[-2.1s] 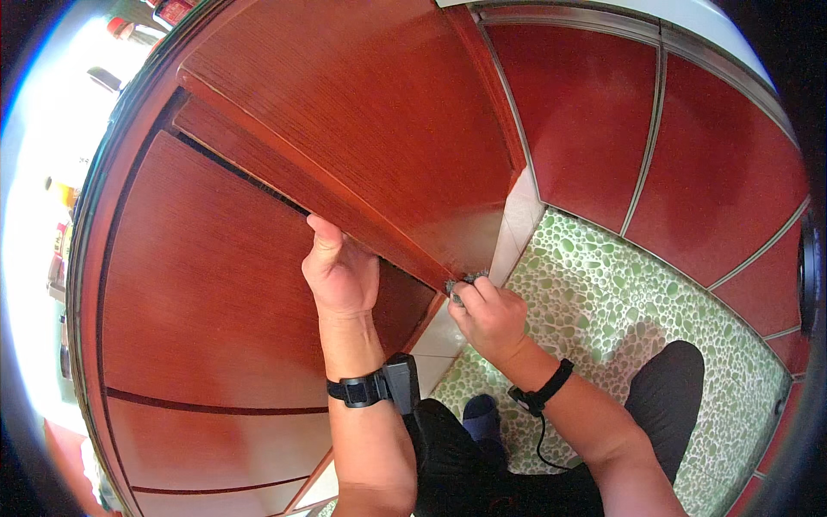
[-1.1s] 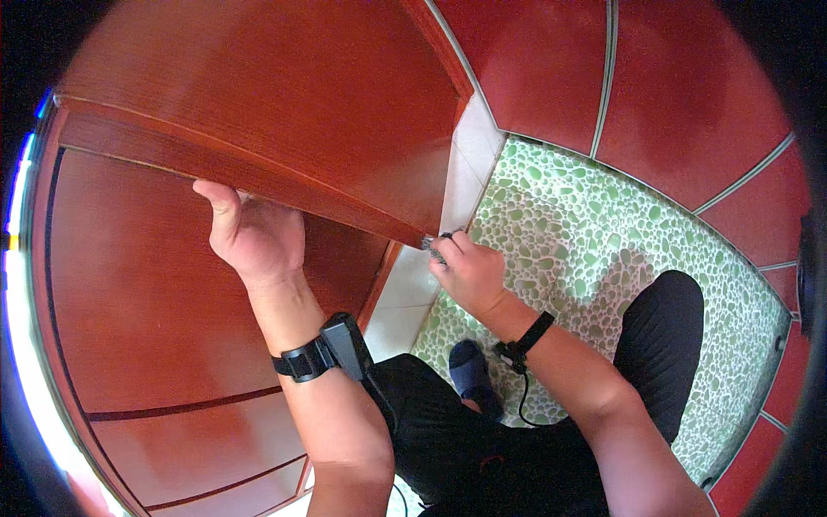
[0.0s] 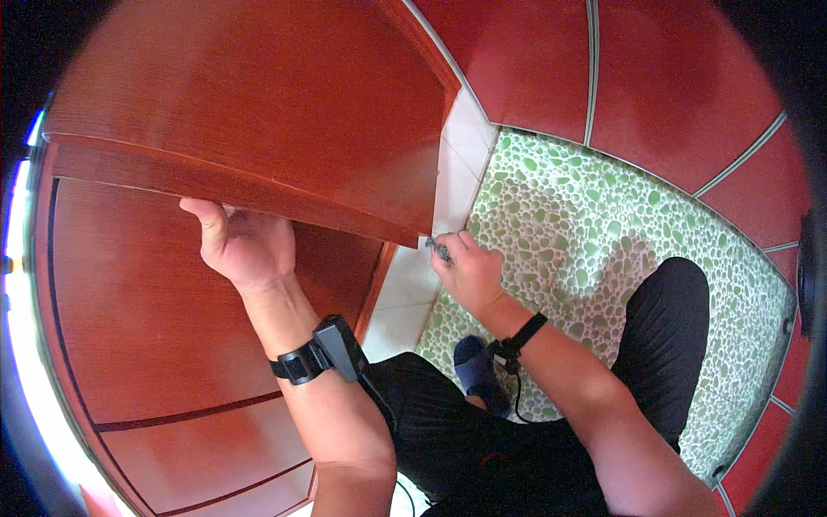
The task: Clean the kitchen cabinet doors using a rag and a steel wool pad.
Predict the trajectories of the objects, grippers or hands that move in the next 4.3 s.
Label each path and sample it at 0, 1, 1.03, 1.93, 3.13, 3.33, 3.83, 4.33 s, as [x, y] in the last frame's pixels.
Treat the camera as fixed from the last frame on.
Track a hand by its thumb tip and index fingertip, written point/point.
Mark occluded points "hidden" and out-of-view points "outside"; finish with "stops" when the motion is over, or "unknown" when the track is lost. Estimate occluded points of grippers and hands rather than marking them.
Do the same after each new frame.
red-brown wooden cabinet door: [284, 110] [274, 21] [274, 18] [264, 65] [284, 56] [293, 59] [313, 55] [293, 57]
steel wool pad: [438, 249] [144, 137] [143, 136] [511, 224] hidden hidden hidden hidden
left hand: [176, 202]/[205, 144] [252, 194]/[286, 157] [248, 201]/[282, 163] [279, 165]/[270, 128] [303, 159]/[285, 133] [317, 163]/[290, 139] [317, 169]/[292, 156] [312, 168]/[294, 147]
right hand: [438, 254]/[440, 244] [105, 159]/[123, 143] [100, 165]/[117, 150] [506, 224]/[515, 220] unknown

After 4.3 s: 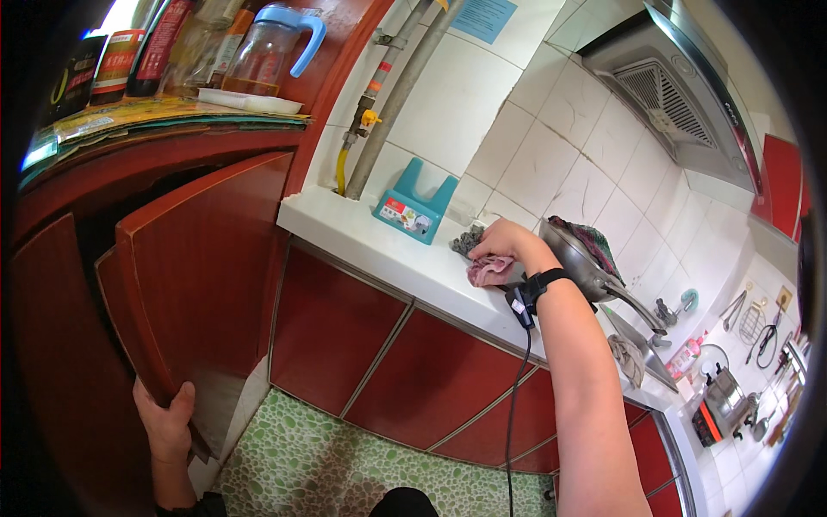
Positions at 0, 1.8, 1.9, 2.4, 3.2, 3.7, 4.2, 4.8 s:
red-brown wooden cabinet door: [207, 287] [179, 310] [172, 316] [218, 403] [190, 427] [209, 424] [206, 406] [193, 364]
steel wool pad: [467, 240] [466, 234] [466, 234] [474, 269] [443, 293] [464, 293] [487, 208] hidden
pink rag: [492, 270] [486, 239] [482, 241] [494, 281] [486, 330] [512, 335] [500, 242] [440, 431]
left hand: [182, 384]/[166, 350] [175, 409]/[137, 396] [164, 428]/[128, 425] [209, 462]/[201, 449] [188, 476]/[182, 469] [200, 468]/[188, 455] [189, 466]/[173, 449] [190, 449]/[177, 431]
right hand: [475, 256]/[486, 252] [482, 202]/[483, 211] [475, 200]/[478, 211] [474, 251]/[485, 263] [464, 293]/[461, 298] [478, 303]/[481, 300] [494, 208]/[493, 217] [415, 371]/[410, 397]

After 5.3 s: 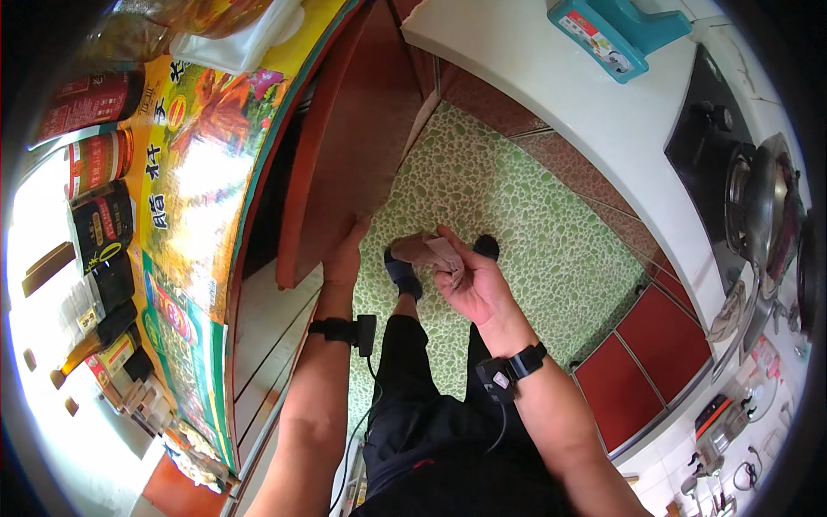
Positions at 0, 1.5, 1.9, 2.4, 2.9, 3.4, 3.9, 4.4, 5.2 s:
red-brown wooden cabinet door: [349, 142] [366, 142] [362, 145] [327, 139] [293, 139] [303, 140] [311, 144] [290, 144] [280, 136]
pink rag: [429, 255] [401, 267] [410, 249] [393, 233] [404, 203] [396, 221] [397, 231] [410, 195] [344, 183]
left hand: [367, 218]/[351, 197] [391, 231]/[398, 211] [397, 223]/[401, 199] [362, 238]/[370, 217] [324, 238]/[334, 227] [341, 241]/[336, 220] [351, 247]/[349, 228] [306, 241]/[327, 227] [310, 241]/[308, 228]
right hand: [458, 239]/[440, 226] [393, 286]/[408, 262] [410, 260]/[424, 248] [391, 252]/[404, 238] [401, 210]/[407, 200] [406, 212]/[393, 222] [391, 270]/[403, 241] [402, 208]/[402, 201] [335, 239]/[332, 209]

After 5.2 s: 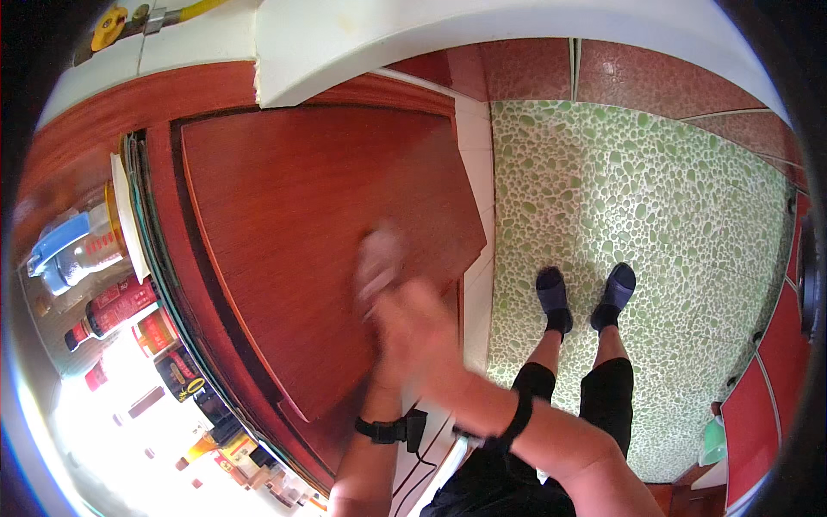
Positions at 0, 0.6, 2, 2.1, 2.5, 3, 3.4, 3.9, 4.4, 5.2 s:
red-brown wooden cabinet door: [329, 233] [317, 244] [313, 271] [337, 225] [323, 238] [337, 215] [337, 232] [350, 235] [359, 236] [478, 141]
pink rag: [379, 265] [441, 234] [315, 180] [218, 244] [461, 143] [216, 299] [430, 300] [512, 246] [511, 259] [602, 329]
left hand: [405, 320]/[404, 305] [409, 325]/[395, 313] [421, 336]/[410, 316] [420, 326]/[411, 309] [396, 320]/[407, 309] [414, 313]/[408, 295] [428, 328]/[411, 295] [472, 308]/[451, 279] [476, 308]/[454, 274] [513, 259]/[540, 226]
right hand: [396, 326]/[374, 299] [445, 260]/[432, 245] [336, 234]/[311, 213] [291, 280]/[266, 272] [453, 147]/[446, 141] [271, 343]/[260, 338] [446, 337]/[437, 327] [517, 224]/[512, 233] [498, 252]/[501, 247] [602, 270]/[579, 278]

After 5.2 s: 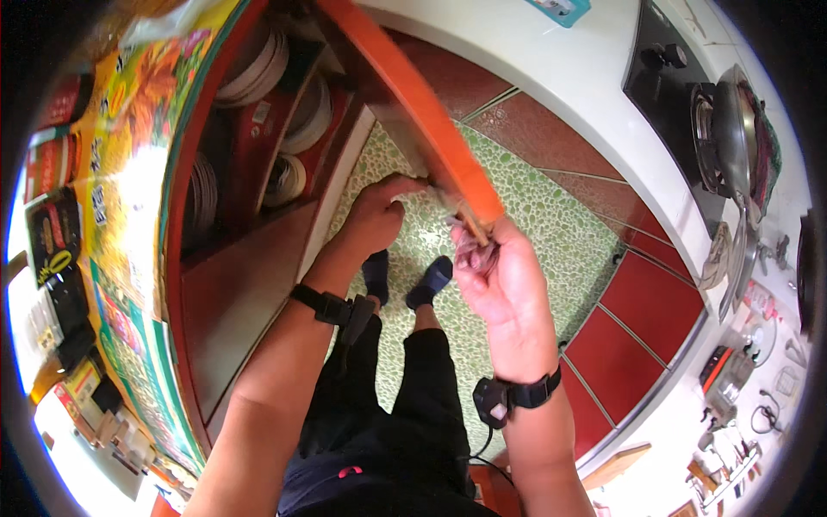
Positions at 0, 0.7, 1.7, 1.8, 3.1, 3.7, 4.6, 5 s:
red-brown wooden cabinet door: [407, 116] [454, 108] [437, 161] [444, 156] [468, 92] [462, 91] [460, 90] [465, 83]
pink rag: [476, 248] [474, 207] [509, 194] [511, 188] [546, 161] [578, 87] [566, 79] [476, 131]
left hand: [392, 208]/[422, 189] [419, 194]/[452, 170] [476, 92]/[473, 56] [485, 97]/[481, 60] [542, 19]/outside [537, 20]/outside [534, 18]/outside [546, 22]/outside
right hand: [483, 210]/[465, 213] [481, 187]/[474, 187] [503, 184]/[505, 177] [504, 180]/[505, 173] [546, 168]/[550, 158] [578, 102]/[577, 97] [549, 95]/[548, 98] [485, 137]/[482, 131]

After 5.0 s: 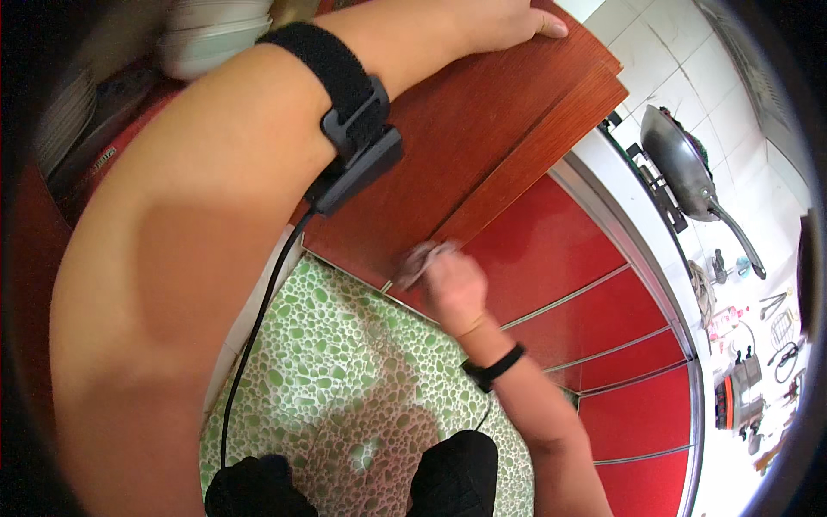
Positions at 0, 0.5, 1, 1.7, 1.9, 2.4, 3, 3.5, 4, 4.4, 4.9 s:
red-brown wooden cabinet door: [446, 142] [443, 136] [449, 126] [424, 125] [419, 131] [442, 122] [429, 124] stops
pink rag: [423, 262] [381, 291] [536, 128] [423, 246] [479, 183] [431, 219] [522, 129] [405, 202] [449, 156] [575, 24] [580, 56]
left hand: [560, 26]/outside [557, 22]/outside [537, 27]/outside [361, 262]/[359, 265] [359, 262]/[359, 264] [386, 269]/[385, 264] [376, 273]/[374, 263] [375, 270]/[375, 265] [373, 266]/[374, 262] stops
right hand: [434, 270]/[431, 260] [383, 299]/[382, 293] [527, 161]/[536, 172] [438, 250]/[443, 247] [502, 191]/[501, 189] [448, 241]/[443, 226] [552, 147]/[548, 128] [435, 215]/[425, 201] [470, 164]/[466, 153] [582, 58]/[585, 48] [595, 80]/[597, 73]

